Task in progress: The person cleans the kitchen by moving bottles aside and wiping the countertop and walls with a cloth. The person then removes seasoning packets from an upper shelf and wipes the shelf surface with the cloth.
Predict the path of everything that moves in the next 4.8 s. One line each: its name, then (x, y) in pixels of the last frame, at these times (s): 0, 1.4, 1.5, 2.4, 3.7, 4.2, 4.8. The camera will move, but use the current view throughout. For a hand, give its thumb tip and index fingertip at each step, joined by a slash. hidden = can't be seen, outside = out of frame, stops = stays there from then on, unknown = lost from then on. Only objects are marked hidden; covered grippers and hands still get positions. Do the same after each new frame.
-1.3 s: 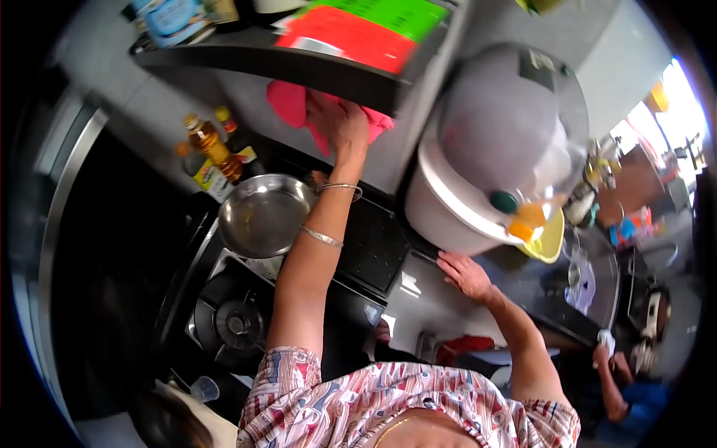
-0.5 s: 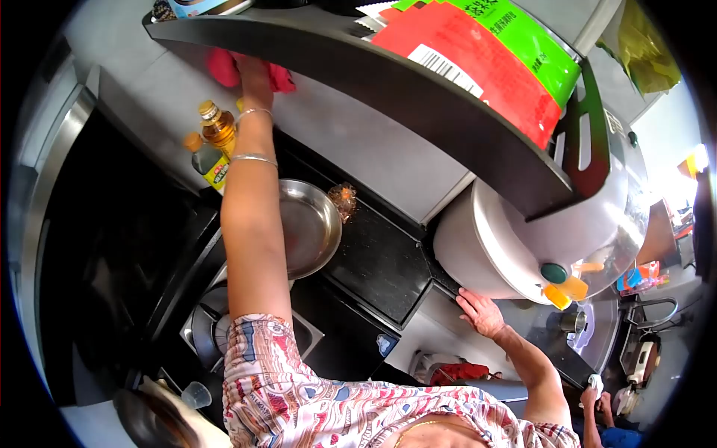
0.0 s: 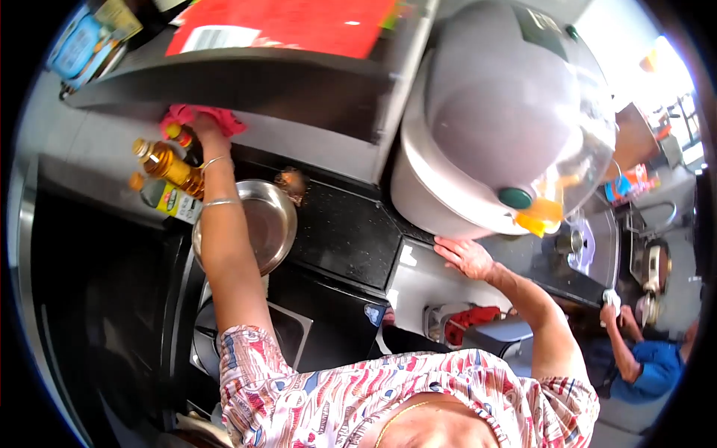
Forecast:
pink cleaning cloth: (203, 121) (383, 105) (382, 100) (414, 332) hidden hidden hidden
left hand: (192, 102)/(201, 96) (396, 98)/(369, 71) (411, 101)/(376, 67) (434, 354)/(410, 305) (336, 339)/(333, 323) (247, 233)/(144, 163) (222, 136)/(163, 46)
right hand: (449, 265)/(436, 247) (450, 267)/(440, 250) (451, 269)/(442, 251) (399, 373)/(420, 298) unknown

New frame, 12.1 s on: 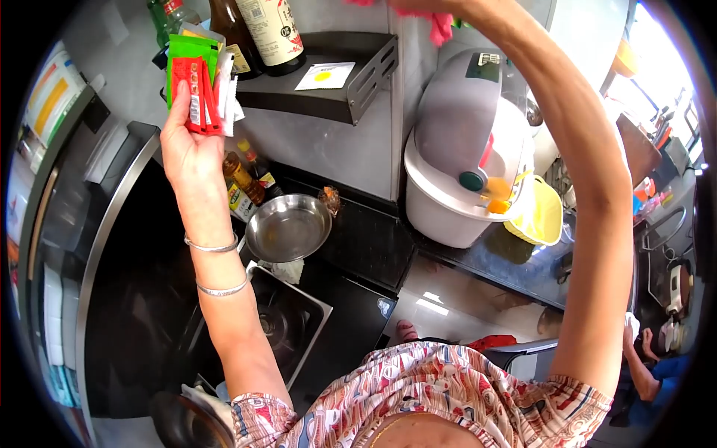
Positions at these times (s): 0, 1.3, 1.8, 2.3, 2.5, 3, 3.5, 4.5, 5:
pink cleaning cloth: hidden (374, 51) (362, 50) (344, 38) (323, 56) (287, 74) (310, 69) (243, 99) (340, 59)
stack of red, green and white seasoning packets: hidden (230, 164) (240, 105) (224, 124) (239, 202) (321, 269) (334, 267) (325, 269) (327, 266)
small white and yellow sachet: (325, 76) (316, 33) (275, 41) hidden hidden hidden hidden hidden hidden

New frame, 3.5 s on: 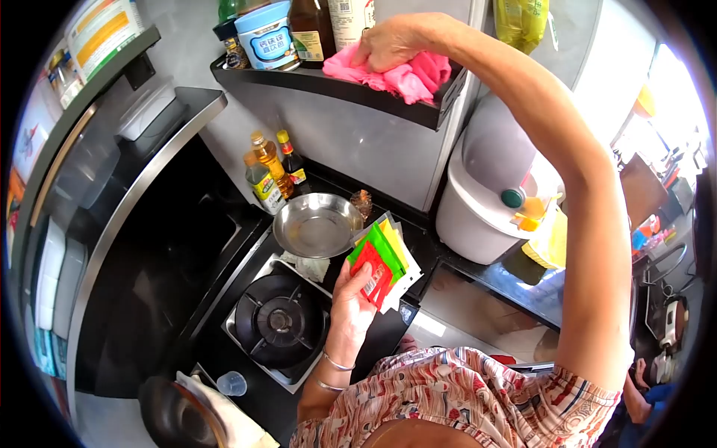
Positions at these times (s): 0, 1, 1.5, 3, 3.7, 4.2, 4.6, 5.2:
pink cleaning cloth: (390, 73) (318, 86) (419, 70) (415, 79) (391, 69) (425, 74) (389, 73) (441, 63)
right hand: (380, 65)/(369, 68) (313, 71)/(322, 62) (418, 52)/(433, 50) (379, 71)/(363, 66) (367, 58)/(354, 53) (407, 57)/(405, 55) (354, 61)/(349, 48) (413, 59)/(408, 56)

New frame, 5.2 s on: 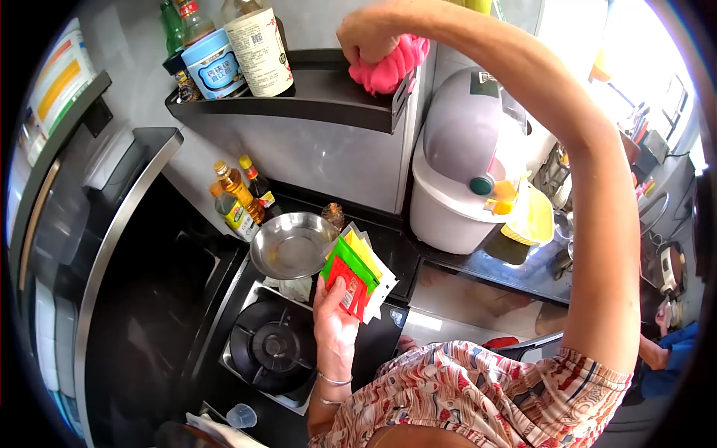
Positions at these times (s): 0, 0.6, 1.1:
pink cleaning cloth: (389, 64) (356, 79) outside
right hand: (360, 65)/(355, 63) (358, 83)/(324, 80) outside

